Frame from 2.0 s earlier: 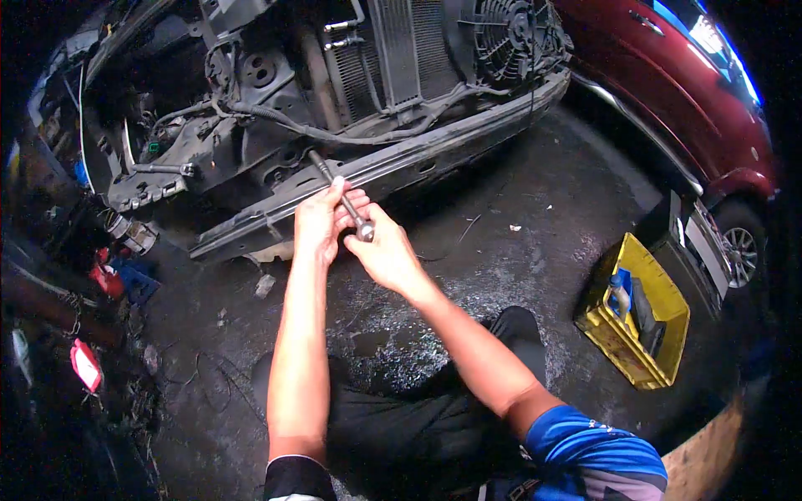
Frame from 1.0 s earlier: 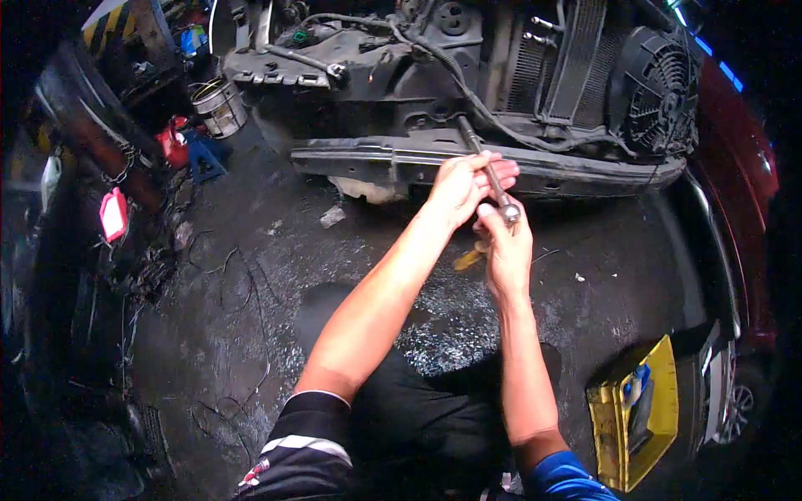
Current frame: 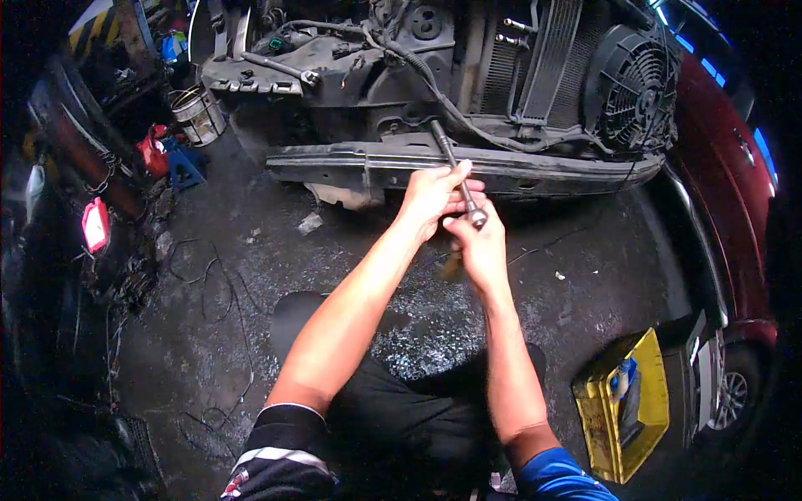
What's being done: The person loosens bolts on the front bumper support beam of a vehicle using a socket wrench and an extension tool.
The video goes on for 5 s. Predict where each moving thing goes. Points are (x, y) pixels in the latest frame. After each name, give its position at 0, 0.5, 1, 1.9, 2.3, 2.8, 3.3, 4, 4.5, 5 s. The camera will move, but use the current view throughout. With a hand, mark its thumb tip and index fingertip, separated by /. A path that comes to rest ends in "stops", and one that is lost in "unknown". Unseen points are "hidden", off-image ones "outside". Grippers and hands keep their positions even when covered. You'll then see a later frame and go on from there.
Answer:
ratchet wrench with yellow handle: (462, 245) (497, 230) (493, 238) (470, 236) (466, 237) (459, 242) (423, 248) (420, 247) (433, 236) (430, 237)
steel extension bar with socket: (455, 169) (452, 168) (453, 167) (454, 169) (454, 168) (453, 169) (448, 165) (443, 161) (438, 167) (438, 176)
left hand: (466, 165)/(470, 175) (472, 172)/(473, 182) (461, 170)/(470, 175) (452, 156)/(466, 164) (454, 153)/(466, 164) (451, 163)/(469, 190) (462, 242)/(447, 217) (459, 210)/(448, 222) (446, 187)/(446, 198) (446, 194)/(446, 205)
right hand: (453, 220)/(462, 210) (464, 220)/(469, 204) (458, 224)/(469, 200) (455, 222)/(485, 179) (452, 224)/(487, 179) (447, 214)/(478, 180) (460, 188)/(447, 180) (445, 180)/(444, 185) (441, 134)/(450, 127) (430, 132)/(436, 126)

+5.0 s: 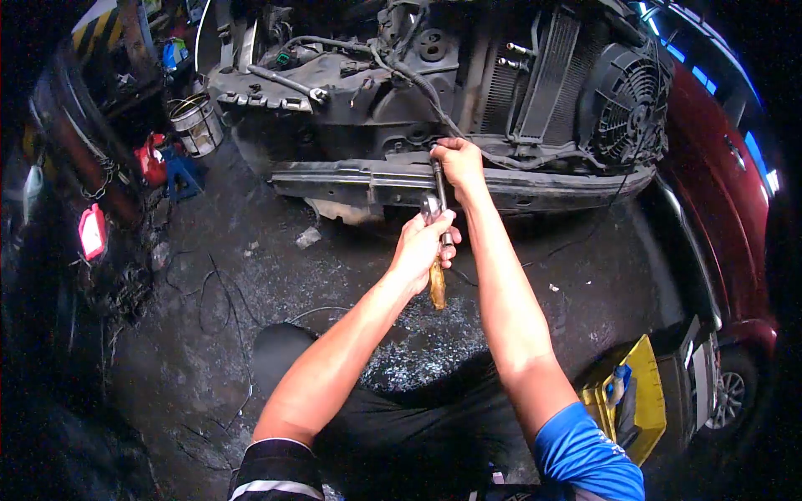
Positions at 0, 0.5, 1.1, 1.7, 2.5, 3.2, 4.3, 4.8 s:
ratchet wrench with yellow handle: (435, 253) (445, 276) (467, 311) (483, 306) (449, 276) (453, 269) (369, 255) (426, 261)
steel extension bar with socket: (441, 194) (484, 229) (506, 282) (525, 274) (526, 233) (523, 246) (412, 190) (413, 183)
left hand: (450, 213)/(449, 223) (460, 278)/(459, 266) (477, 317)/(470, 316) (499, 316)/(494, 312) (449, 224)/(474, 236) (470, 236)/(481, 236) (423, 248)/(402, 234) (445, 237)/(444, 238)
right hand: (433, 151)/(438, 145) (518, 192)/(509, 189) (604, 407)/(602, 403) (577, 320)/(562, 311) (561, 235)/(551, 229) (543, 245)/(533, 243) (409, 185)/(394, 179) (442, 176)/(411, 186)

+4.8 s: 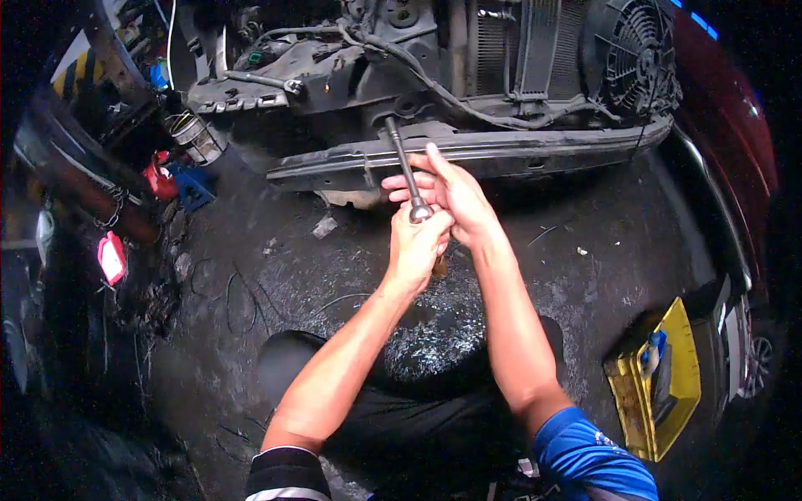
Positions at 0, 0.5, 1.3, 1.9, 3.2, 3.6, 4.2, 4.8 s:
ratchet wrench with yellow handle: (430, 243) (386, 249) (398, 250) (450, 238) (507, 327) (488, 336) (636, 392) hidden
steel extension bar with socket: (403, 160) (406, 160) (413, 161) (400, 167) (500, 254) (501, 271) (652, 334) hidden
left hand: (446, 215)/(447, 215) (423, 211)/(406, 201) (282, 149)/(296, 163) (288, 155)/(304, 163) (285, 155)/(291, 164) (458, 195)/(452, 178) (383, 270)/(371, 264) (558, 244)/(534, 262)
right hand: (432, 148)/(404, 164) (438, 204)/(422, 182) (447, 178)/(422, 174) (404, 215)/(415, 186) (516, 298)/(503, 278) (498, 310)/(493, 295) (646, 355)/(639, 337) unknown

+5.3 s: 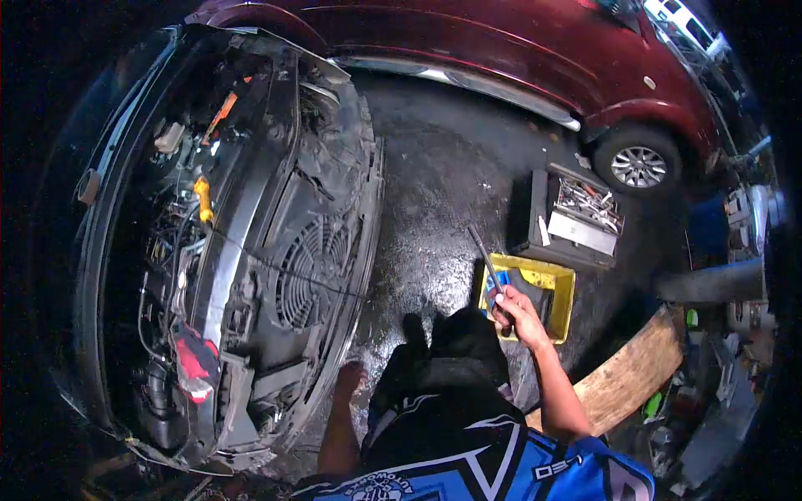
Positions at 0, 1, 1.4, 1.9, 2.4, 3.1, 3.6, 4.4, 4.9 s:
ratchet wrench with yellow handle: (506, 318) (442, 100) (441, 149) (421, 181) (420, 173) (423, 171) (421, 177) (412, 204) (415, 205)
steel extension bar with socket: (486, 259) (417, 124) (418, 164) (395, 186) (397, 181) (398, 179) (394, 185) (396, 179) (389, 184)
left hand: (358, 362)/(364, 370) (434, 243)/(435, 243) (431, 151)/(427, 160) (409, 182)/(399, 188) (408, 184)/(399, 187) (410, 182)/(400, 185) (406, 190)/(397, 192) (406, 186)/(401, 190) (399, 188)/(400, 197)
right hand: (498, 296)/(491, 299) (441, 112)/(441, 118) (446, 148)/(435, 154) (420, 187)/(407, 185) (418, 185)/(406, 183) (419, 183)/(406, 181) (420, 187)/(407, 186) (418, 203)/(415, 206) (424, 204)/(424, 207)

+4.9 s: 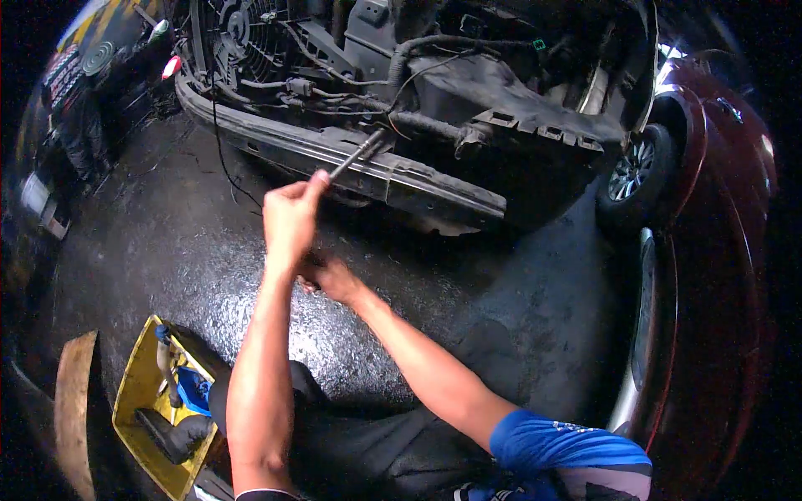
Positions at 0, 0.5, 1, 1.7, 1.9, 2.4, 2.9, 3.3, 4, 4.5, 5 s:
ratchet wrench with yellow handle: (305, 244) (307, 242) (306, 239) (293, 234) (295, 232) (299, 229) (296, 228) (319, 241) (308, 257) (302, 235) (300, 231)
steel extension bar with socket: (348, 162) (339, 167) (338, 166) (349, 163) (350, 160) (349, 158) (350, 158) (353, 158) (338, 170) (305, 156) (302, 152)
left hand: (325, 174)/(319, 193) (296, 163)/(315, 178) (294, 162)/(314, 176) (344, 180)/(312, 190) (343, 181)/(310, 199) (313, 190)/(303, 195) (317, 190)/(303, 192) (327, 168)/(319, 188) (304, 186)/(306, 196) (289, 168)/(292, 166) (288, 165)/(290, 163)
right hand: (293, 263)/(297, 272) (298, 258)/(292, 260) (291, 250)/(291, 245) (271, 251)/(272, 232) (268, 251)/(269, 227) (266, 244)/(266, 237) (266, 248)/(269, 230) (322, 266)/(334, 275) (319, 266)/(319, 267) (357, 318)/(354, 314) (352, 316)/(351, 313)

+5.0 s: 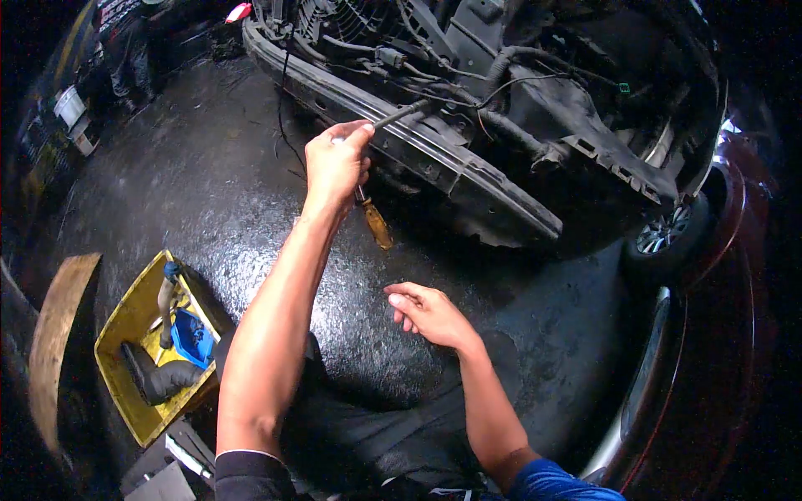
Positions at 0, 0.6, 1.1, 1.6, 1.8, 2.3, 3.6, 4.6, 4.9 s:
ratchet wrench with yellow handle: (365, 199) (330, 180) (331, 170) (332, 178) (342, 184) (346, 200) (337, 163) (354, 232) (349, 232)
steel extension bar with socket: (388, 120) (383, 118) (385, 115) (380, 118) (383, 116) (381, 121) (383, 129) (379, 213) (376, 212)
left hand: (372, 128)/(372, 128) (352, 108)/(344, 124) (344, 110)/(340, 122) (341, 124)/(346, 133) (359, 112)/(358, 131) (349, 105)/(354, 126) (366, 144)/(354, 142) (373, 220)/(373, 223) (367, 217)/(372, 223)
right hand: (392, 300)/(388, 297) (330, 189)/(325, 185) (317, 185)/(314, 195) (331, 186)/(333, 220) (334, 199)/(343, 213) (425, 281)/(423, 270) (508, 213)/(528, 193) stops

